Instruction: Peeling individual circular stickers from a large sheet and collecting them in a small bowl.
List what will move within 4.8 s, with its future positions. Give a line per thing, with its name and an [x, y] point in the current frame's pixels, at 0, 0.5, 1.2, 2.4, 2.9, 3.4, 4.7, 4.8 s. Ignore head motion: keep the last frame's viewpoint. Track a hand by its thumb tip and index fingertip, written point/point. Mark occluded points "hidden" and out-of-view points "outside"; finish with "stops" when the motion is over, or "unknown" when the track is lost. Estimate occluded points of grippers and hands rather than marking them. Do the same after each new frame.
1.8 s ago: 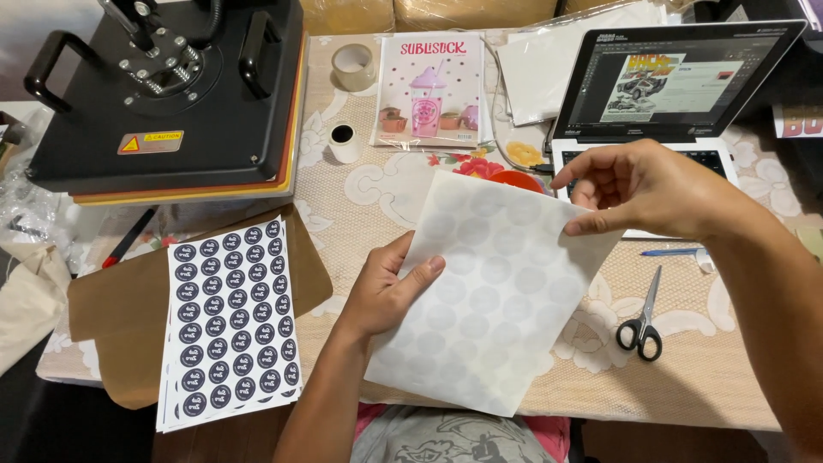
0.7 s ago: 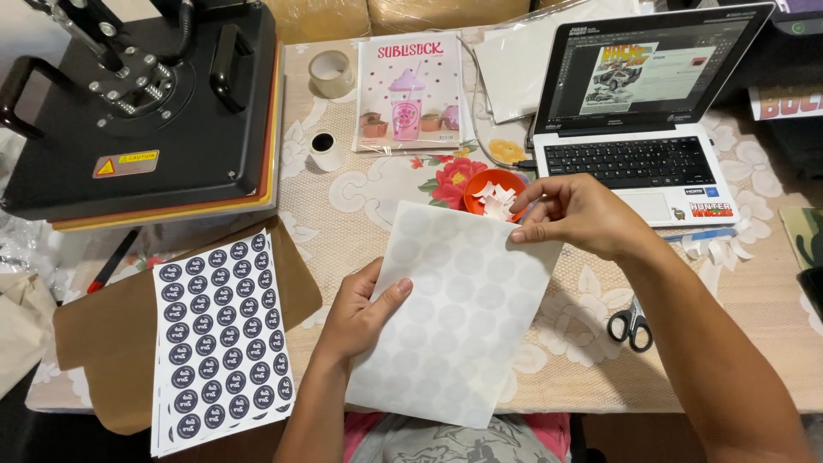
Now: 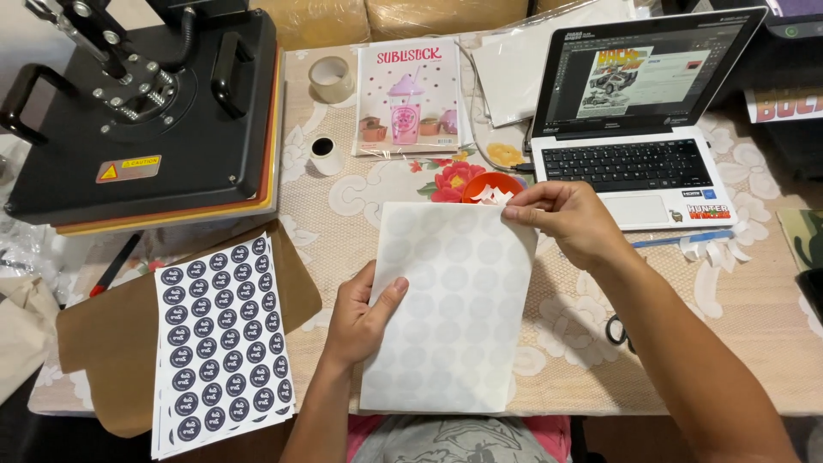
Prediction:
white sheet with faint circle pattern: [447, 305] [422, 314] [443, 307] [440, 333] stops
small white piece of tape: hidden hidden hidden [492, 189] [495, 195] [473, 214] [460, 252] [458, 253]
left hand: [406, 271]/[412, 281] [371, 283]/[373, 271] [345, 323]/[339, 289] [403, 310]/[380, 291] [473, 248]/[465, 234] [471, 229]/[475, 220] [460, 254]/[463, 250] [458, 254]/[461, 250]
right hand: [507, 214]/[510, 202] [476, 240]/[483, 208] [494, 260]/[479, 256] [500, 189]/[500, 182] [498, 190]/[506, 180] [488, 229]/[473, 221] [470, 250]/[457, 251] [466, 256]/[455, 253]

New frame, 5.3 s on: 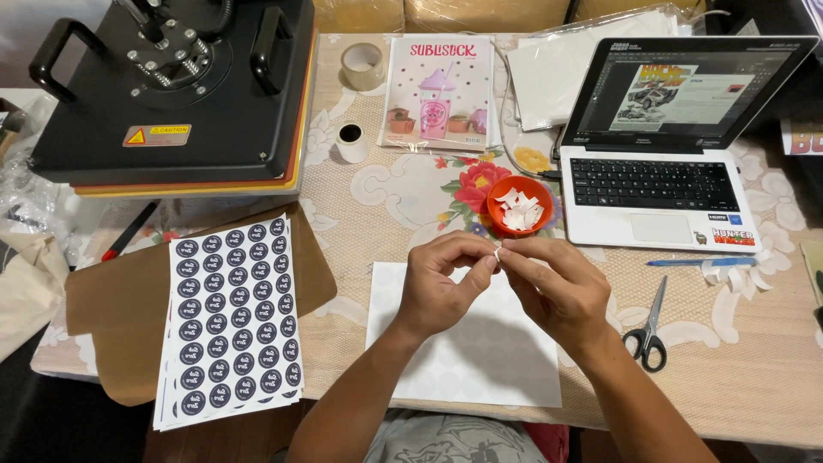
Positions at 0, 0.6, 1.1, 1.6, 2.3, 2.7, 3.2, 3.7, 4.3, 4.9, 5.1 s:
white sheet with faint circle pattern: [463, 333] [463, 333] [463, 333] [463, 333] [463, 333] [463, 333] [458, 332] [470, 325] [472, 297] [478, 293] [482, 294]
small white piece of tape: [496, 255] [505, 261] [526, 345] [674, 287] [601, 314] [598, 314] [597, 311] [593, 298] [619, 275] [594, 274] [585, 242]
left hand: [494, 258]/[498, 258] [492, 264]/[498, 266] [504, 282]/[504, 282] [485, 282]/[487, 279] [393, 262]/[378, 261] [416, 312]/[398, 268] [416, 312]/[400, 265] [408, 277]/[412, 260] [398, 254]/[393, 216] [407, 267]/[410, 251] [408, 272]/[411, 257]
right hand: [507, 256]/[493, 255] [523, 252]/[517, 252] [533, 325]/[511, 297] [700, 277]/[682, 269] [605, 307]/[567, 305] [603, 305]/[559, 305] [599, 299]/[557, 304] [598, 284]/[552, 290] [630, 263]/[575, 250] [608, 262]/[582, 247] [602, 227]/[603, 207]

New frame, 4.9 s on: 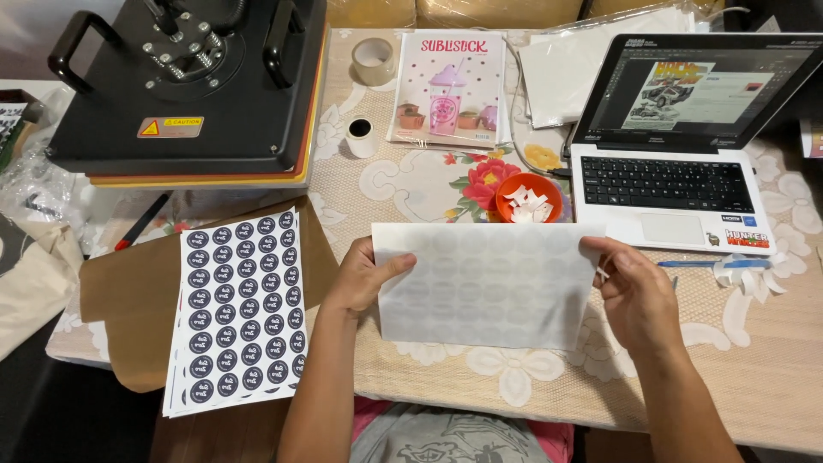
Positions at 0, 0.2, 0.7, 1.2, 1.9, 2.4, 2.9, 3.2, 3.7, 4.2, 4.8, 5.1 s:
white sheet with faint circle pattern: [485, 286] [488, 287] [483, 295] [472, 291] [472, 289] [471, 289] [468, 289] [466, 289] [462, 289] [463, 293] [469, 293] [458, 291]
small white piece of tape: [602, 270] [594, 237] [448, 211] [449, 218] [458, 223] [457, 226] [456, 232] [454, 240] [446, 231] hidden hidden hidden
left hand: [414, 260]/[417, 244] [415, 264]/[418, 250] [423, 258]/[418, 256] [422, 249]/[412, 258] [423, 246]/[414, 251] [423, 245]/[415, 251] [422, 245]/[412, 252] [421, 245]/[413, 250] [421, 246]/[411, 252] [422, 251]/[412, 259] [421, 262]/[417, 258] [373, 260]/[380, 249]
right hand: [616, 258]/[591, 243] [611, 222]/[613, 202] [459, 206]/[446, 199] [458, 216]/[450, 209] [467, 219]/[461, 215] [470, 248]/[457, 224] [465, 243]/[455, 227] [465, 237]/[453, 229] [452, 235]/[446, 225] [453, 242]/[453, 220] [482, 262]/[472, 229] [563, 266]/[555, 253]

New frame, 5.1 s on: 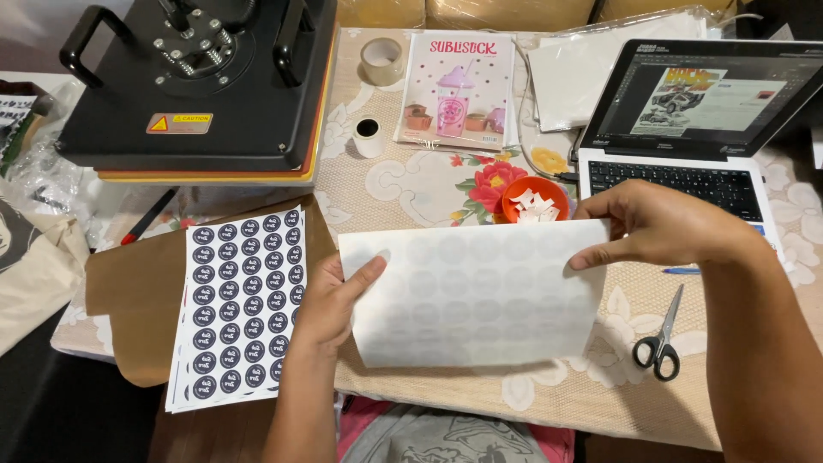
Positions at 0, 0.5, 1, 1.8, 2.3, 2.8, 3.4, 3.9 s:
white sheet with faint circle pattern: [473, 295] [462, 318] stops
small white piece of tape: hidden hidden hidden [541, 215] [510, 279] [508, 289] stops
left hand: [382, 260]/[389, 250] [402, 282]/[367, 241] [408, 292]/[375, 246] [448, 278]/[436, 249] [495, 277]/[510, 279] [500, 297]/[509, 295] stops
right hand: [574, 271]/[566, 257] [532, 283]/[542, 256] [548, 211]/[542, 204] [549, 227]/[542, 215] [537, 275]/[515, 272] [534, 280]/[515, 289] [534, 282]/[515, 290] [529, 291]/[515, 291]

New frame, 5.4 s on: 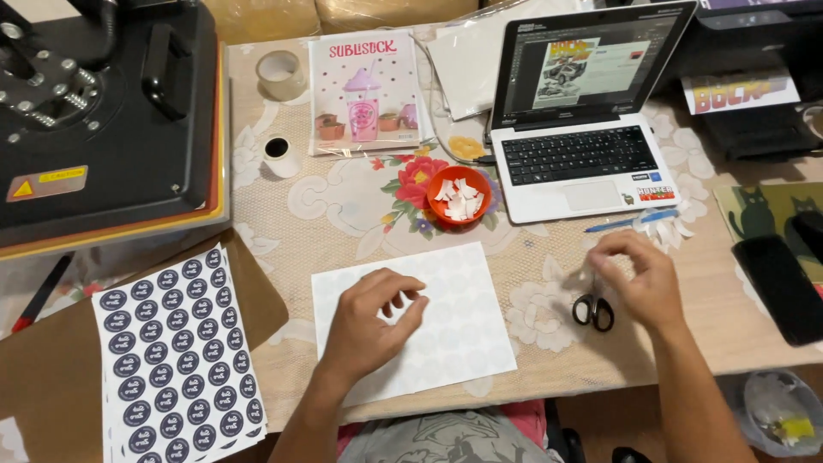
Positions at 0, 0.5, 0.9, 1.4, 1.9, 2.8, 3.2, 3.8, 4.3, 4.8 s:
small white piece of tape: [586, 270] [571, 272] [522, 279] [519, 278] [510, 277] [443, 252] [442, 257] [442, 258] [450, 258] [452, 261]
left hand: [423, 301]/[425, 290] [368, 311]/[348, 264] [362, 317]/[350, 266] [361, 316]/[351, 267] [384, 320]/[374, 256] [427, 274]/[427, 271] [429, 269]/[430, 269] [429, 269]/[428, 267] [432, 273]/[428, 268] [438, 273]/[434, 271]
right hand: [594, 260]/[592, 257] [581, 251]/[543, 287] [534, 264]/[498, 283] [528, 262]/[491, 280] [521, 263]/[484, 278] [444, 248]/[443, 245] [444, 250]/[446, 250] [446, 254]/[441, 254] [457, 244]/[447, 262] [458, 250]/[457, 266]

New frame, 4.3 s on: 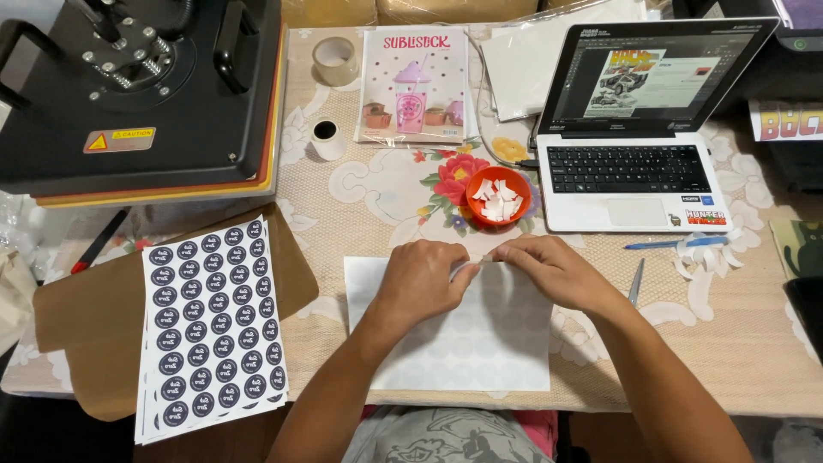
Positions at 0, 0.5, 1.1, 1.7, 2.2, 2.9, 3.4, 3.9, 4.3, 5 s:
white sheet with faint circle pattern: [450, 323] [454, 324] [453, 325] [454, 326] [453, 328] [441, 302] [429, 296] [444, 277] [456, 219] [426, 5]
left hand: [468, 269]/[464, 264] [475, 270]/[470, 268] [474, 265]/[472, 275] [475, 268]/[472, 279] [471, 263]/[465, 278] [442, 255]/[438, 261] [431, 262]/[432, 257] [422, 266]/[434, 265] [381, 220]/[385, 219] [363, 36]/[350, 28]
right hand: [496, 244]/[483, 261] [496, 250]/[492, 266] [489, 278]/[496, 275] [489, 280]/[501, 276] [489, 264]/[495, 277] [533, 259]/[545, 258] [519, 258]/[517, 244] [551, 266]/[564, 235] [534, 269]/[543, 246] [490, 63]/[501, 56]

